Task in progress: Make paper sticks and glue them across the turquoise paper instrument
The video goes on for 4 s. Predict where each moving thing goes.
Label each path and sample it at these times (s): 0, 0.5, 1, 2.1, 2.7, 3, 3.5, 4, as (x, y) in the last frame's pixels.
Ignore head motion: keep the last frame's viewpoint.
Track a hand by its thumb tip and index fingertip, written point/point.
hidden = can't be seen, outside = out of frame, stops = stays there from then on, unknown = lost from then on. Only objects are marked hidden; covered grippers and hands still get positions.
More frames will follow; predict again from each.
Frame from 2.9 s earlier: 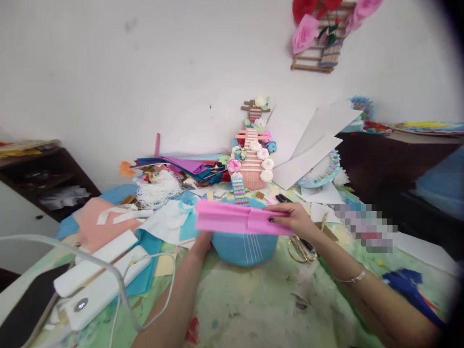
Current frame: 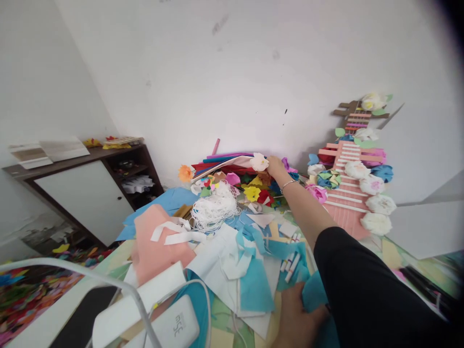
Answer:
turquoise paper instrument: (319, 298) (332, 307) (324, 298) (307, 298) outside (388, 346) (365, 339) (305, 284)
stack of purple and blue paper sheets: (238, 160) (237, 167) (245, 174) stops
bundle of white string: (215, 207) (215, 207) (226, 194) (233, 202) stops
brown crepe paper sheet: (184, 211) (184, 211) (184, 211) (183, 203) outside outside outside outside
left hand: (330, 306)/(315, 285) (330, 309)/(323, 298) (331, 310)/(323, 297) (330, 300)/(324, 302) (340, 319)/(317, 282) (356, 333)/(316, 279) (345, 305)/(312, 257) (288, 261)/(272, 241)
right hand: (263, 168)/(266, 164) (246, 181)/(245, 180) (240, 183)/(233, 181) (199, 188)/(199, 190) unknown

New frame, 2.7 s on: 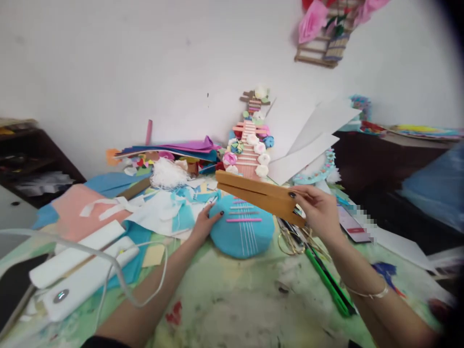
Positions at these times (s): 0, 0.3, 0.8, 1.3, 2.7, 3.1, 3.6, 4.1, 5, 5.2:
turquoise paper instrument: (243, 224) (243, 217) (236, 218) (218, 210) (217, 209) (217, 209) (217, 209) (197, 194) stops
brown crepe paper sheet: (261, 196) (249, 248) (247, 260) (241, 270) (257, 214) (262, 219) (254, 215) (237, 215) (249, 232) (248, 232)
left hand: (223, 213)/(220, 205) (226, 213)/(219, 203) (221, 203)/(216, 191) (203, 198)/(197, 192) (234, 229)/(235, 222) (237, 230)/(240, 224) (225, 222)/(223, 212) (208, 203)/(206, 204) (226, 209)/(225, 205) (227, 217)/(228, 207)
right hand: (293, 197)/(288, 193) (285, 241)/(279, 239) (280, 249)/(269, 250) (268, 255)/(260, 242) (274, 232)/(268, 216) (276, 231)/(265, 223) (276, 227)/(273, 222) (261, 241)/(262, 231) (262, 264)/(257, 258) (263, 261)/(256, 260)

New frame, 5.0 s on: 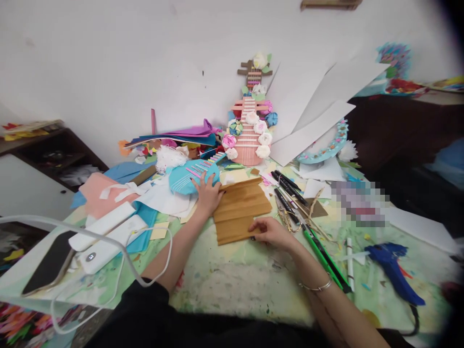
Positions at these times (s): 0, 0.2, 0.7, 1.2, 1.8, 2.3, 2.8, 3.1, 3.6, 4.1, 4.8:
brown crepe paper sheet: (241, 210) (241, 211) (238, 209) (239, 210) (239, 208) (239, 207) (237, 210) (229, 205) (237, 205) stops
gold-handled scissors: (286, 217) (286, 217) (286, 217) (286, 217) (286, 217) (286, 217) (286, 217) (286, 217) (281, 215) (266, 262) (261, 245)
left hand: (223, 190)/(222, 186) (222, 198)/(223, 187) (238, 245)/(240, 245) (237, 245)/(234, 247) (236, 241)/(238, 245) (237, 245)/(238, 245) (229, 239)/(233, 238) (222, 220)/(224, 216) (234, 211)/(234, 204) (231, 208)/(232, 201) (239, 216)/(244, 212)
right hand: (253, 239)/(250, 233) (256, 237)/(249, 236) (256, 238)/(253, 239) (258, 239)/(255, 241) (256, 238)/(252, 242) (253, 237)/(252, 241) (248, 237)/(245, 234) (298, 225)/(290, 222) (285, 223)/(284, 206) (267, 270)/(255, 264) (253, 244)/(249, 240)

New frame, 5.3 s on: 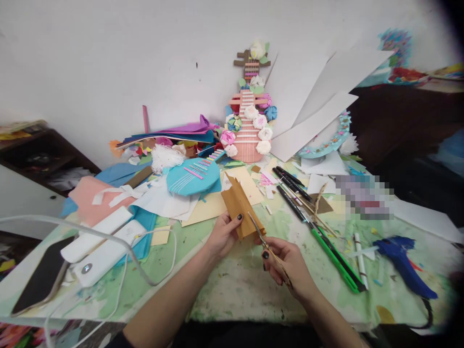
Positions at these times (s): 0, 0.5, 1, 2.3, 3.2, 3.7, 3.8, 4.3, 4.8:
brown crepe paper sheet: (242, 210) (241, 209) (242, 209) (235, 218) (235, 216) (233, 214) (233, 218) (235, 220) (238, 221)
gold-handled scissors: (268, 248) (269, 248) (267, 244) (259, 241) (254, 237) (251, 234) (252, 233) stops
left hand: (245, 216)/(245, 211) (248, 222)/(247, 214) (248, 224)/(249, 215) (235, 213)/(225, 202) (239, 216)/(235, 206) (238, 215)/(233, 204) (240, 218)/(232, 198) (241, 220)/(231, 195) (245, 223)/(228, 191)
right hand: (261, 248)/(258, 246) (263, 244)/(268, 246) (261, 242)/(269, 246) (257, 244)/(261, 246) (257, 238)/(253, 226) (247, 237)/(252, 226) stops

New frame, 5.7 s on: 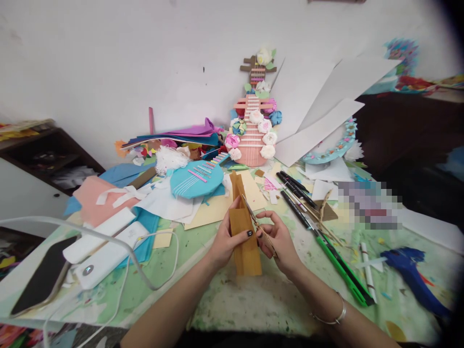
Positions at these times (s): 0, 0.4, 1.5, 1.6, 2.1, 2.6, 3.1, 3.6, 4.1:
brown crepe paper sheet: (245, 229) (246, 229) (235, 217) (235, 215) (281, 172) (270, 186) stops
gold-handled scissors: (258, 227) (259, 216) (247, 216) (247, 215) (283, 193) (264, 221) (264, 223) (272, 209) (264, 224)
left hand: (253, 232)/(238, 198) (253, 232)/(240, 201) (239, 218)/(236, 212) (239, 219)/(236, 212) (236, 214)/(234, 211) (238, 217)/(235, 219) (240, 222)/(238, 224) (239, 220)/(236, 217) (240, 219)/(238, 223)
right hand: (254, 229)/(260, 219) (255, 217)/(261, 210) (251, 225)/(249, 218) (252, 226)/(246, 217) (273, 199)/(281, 193) (254, 229)/(254, 219) (262, 230)/(254, 222) (263, 213)/(266, 205) (257, 230)/(254, 228)

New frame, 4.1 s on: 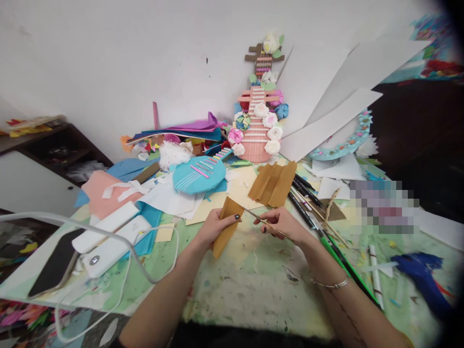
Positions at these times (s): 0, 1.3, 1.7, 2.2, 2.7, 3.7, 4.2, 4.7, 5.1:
small folded brown paper strip: (227, 227) (227, 227) (227, 227) (227, 227) (227, 227) (227, 227) (227, 227) (237, 226) (241, 234)
gold-handled scissors: (265, 222) (264, 222) (264, 222) (264, 222) (264, 222) (264, 222) (264, 223) (268, 208) (284, 216)
left hand: (240, 217)/(239, 220) (241, 217)/(238, 220) (241, 217)/(239, 220) (241, 217)/(239, 221) (241, 217)/(239, 220) (241, 217)/(238, 220) (241, 217)/(238, 220) (243, 222)/(241, 213) (250, 231)/(249, 222)
right hand: (257, 229)/(254, 226) (258, 227)/(252, 225) (258, 227)/(252, 225) (258, 228)/(252, 226) (258, 226)/(252, 225) (257, 226)/(252, 225) (258, 229)/(252, 226) (273, 213)/(268, 205) (252, 223)/(249, 209)

